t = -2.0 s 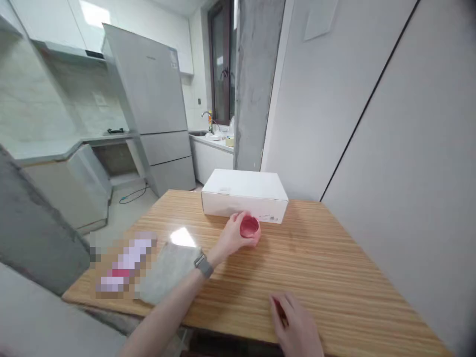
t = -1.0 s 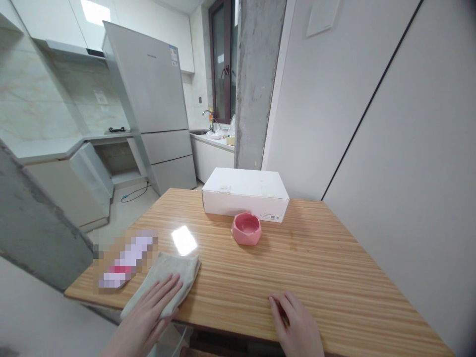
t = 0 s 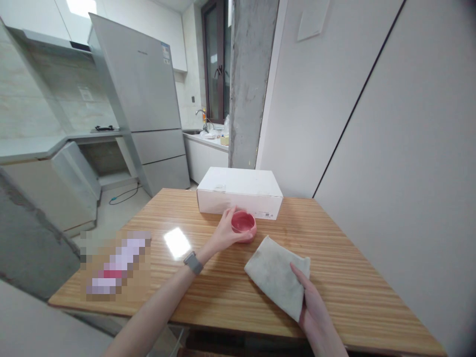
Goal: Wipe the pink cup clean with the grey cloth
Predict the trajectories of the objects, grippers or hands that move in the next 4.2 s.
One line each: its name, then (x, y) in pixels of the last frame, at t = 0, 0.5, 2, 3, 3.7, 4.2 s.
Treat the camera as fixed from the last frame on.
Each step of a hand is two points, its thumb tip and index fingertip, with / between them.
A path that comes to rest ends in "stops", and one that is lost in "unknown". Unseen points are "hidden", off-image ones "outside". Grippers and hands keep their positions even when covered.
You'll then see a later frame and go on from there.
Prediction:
pink faceted cup: (242, 226) (243, 226) (239, 230) hidden (237, 243) (239, 230)
grey cloth: (279, 275) (292, 230) (253, 226) (254, 225) (250, 234) (254, 224)
left hand: (251, 236)/(242, 207) (250, 239)/(241, 213) (241, 226)/(238, 224) unknown
right hand: (289, 265)/(282, 266) (295, 224)/(293, 223) (246, 239)/(238, 229) (247, 236)/(240, 233) (244, 249)/(236, 239) (246, 237)/(241, 235)

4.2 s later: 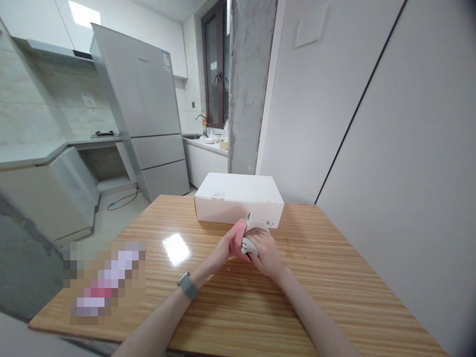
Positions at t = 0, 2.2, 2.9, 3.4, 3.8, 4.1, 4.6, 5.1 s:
pink faceted cup: (238, 239) (233, 253) (228, 253) (232, 248) (236, 244) (235, 255) stops
grey cloth: (254, 234) (248, 249) (243, 250) (247, 246) (253, 244) (251, 248) (255, 241) (248, 248)
right hand: (246, 248)/(240, 246) (240, 269)/(235, 254) (234, 274)/(230, 256) (236, 268)/(232, 251) (244, 267)/(237, 247) (242, 269)/(235, 254) (246, 262)/(239, 251) (240, 268)/(233, 256)

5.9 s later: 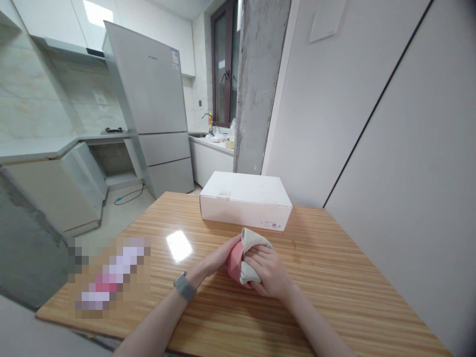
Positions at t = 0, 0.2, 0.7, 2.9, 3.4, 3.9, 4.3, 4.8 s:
pink faceted cup: (236, 262) (242, 248) (234, 260) (244, 248) (251, 252) (251, 243) (252, 254) (251, 251)
grey cloth: (254, 255) (259, 246) (252, 254) hidden (271, 245) stops
left hand: (242, 234)/(251, 239) (243, 233)/(257, 236) (241, 231)/(253, 240) (233, 226)/(247, 233) (238, 230)/(252, 235) (236, 229)/(248, 229) (235, 230)/(257, 254) (237, 229)/(251, 233)
right hand: (245, 277)/(239, 264) (249, 268)/(243, 251) (242, 278)/(235, 260) unknown

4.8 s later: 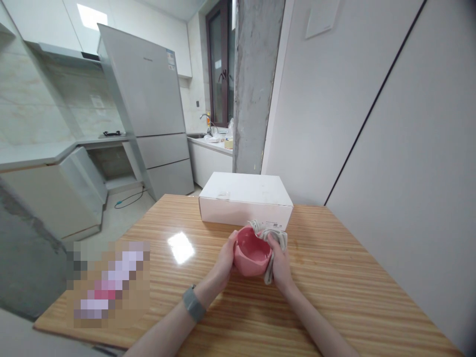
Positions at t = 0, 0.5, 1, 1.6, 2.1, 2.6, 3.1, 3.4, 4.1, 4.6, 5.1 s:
grey cloth: (273, 246) (274, 246) (271, 239) (279, 242) (276, 239) (278, 240) (273, 238) (273, 235) (266, 234) (269, 239) (268, 235)
left hand: (237, 230)/(251, 233) (232, 228)/(254, 237) (238, 230)/(253, 233) (240, 235)/(259, 244) (242, 234)/(259, 241) (238, 232)/(260, 242) (242, 235)/(253, 233) (245, 243)/(255, 234) (241, 235)/(250, 229) (239, 232)/(256, 237) (244, 236)/(255, 235)

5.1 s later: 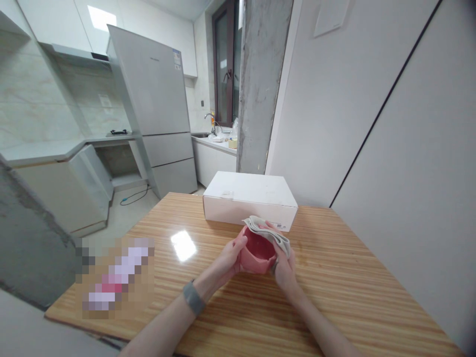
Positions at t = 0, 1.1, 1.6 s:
pink faceted cup: (257, 251) (254, 247) (245, 245)
grey cloth: (272, 236) (269, 240) (260, 241)
left hand: (248, 236)/(259, 236) (252, 239)/(252, 237) (249, 239)/(243, 233)
right hand: (271, 240)/(265, 227) (270, 246)/(262, 234) (258, 251)/(251, 238)

